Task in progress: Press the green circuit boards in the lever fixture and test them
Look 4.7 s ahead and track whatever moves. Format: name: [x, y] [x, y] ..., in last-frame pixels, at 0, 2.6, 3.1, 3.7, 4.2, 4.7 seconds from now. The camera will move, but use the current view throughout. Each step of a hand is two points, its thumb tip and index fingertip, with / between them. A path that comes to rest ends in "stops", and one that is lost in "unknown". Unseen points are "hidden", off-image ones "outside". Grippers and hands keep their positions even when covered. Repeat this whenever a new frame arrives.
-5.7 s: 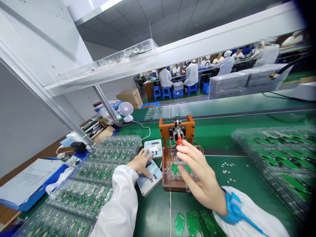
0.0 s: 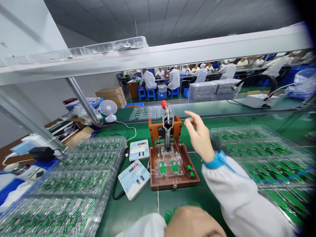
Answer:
green circuit board: hidden hidden hidden [177, 215] [171, 218] [164, 172]
green circuit board: hidden hidden hidden [205, 209] [203, 211] [182, 169]
right hand: [185, 122]/[181, 116] [314, 149]/[314, 155] [300, 143]/[303, 143] [209, 214]/[203, 210] [205, 223]/[200, 213] [181, 175]/[178, 167]

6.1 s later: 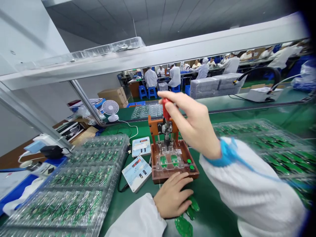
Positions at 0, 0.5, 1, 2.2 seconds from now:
red-handled fixture lever: [166, 109] [167, 134] stops
left hand: [191, 204]/[192, 193] [191, 201]/[192, 194] [158, 166]/[156, 170] [139, 179]/[141, 152]
right hand: [166, 103]/[155, 94] [174, 151]/[165, 143] [170, 158]/[167, 144] [168, 158]/[166, 143]

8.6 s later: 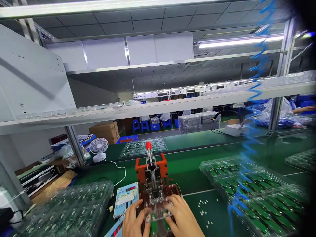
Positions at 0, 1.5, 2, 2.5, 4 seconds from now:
right hand: [168, 214]/[162, 211] outside outside outside [169, 232]/[167, 220]

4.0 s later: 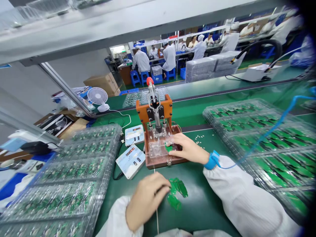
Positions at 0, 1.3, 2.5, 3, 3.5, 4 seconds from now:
red-handled fixture lever: [150, 82] [150, 82] [149, 71] [155, 122] stops
green circuit board: [172, 189] [158, 151] [155, 150] stops
left hand: [166, 187]/[170, 189] [155, 148]/[157, 144] [179, 178]/[183, 174] [180, 177]/[185, 174] [178, 177]/[180, 178] [138, 161]/[138, 141]
right hand: [169, 153]/[168, 147] [169, 152]/[167, 150] [145, 64]/[137, 62] [162, 138]/[149, 132] [161, 143]/[152, 135] [160, 144]/[153, 134]

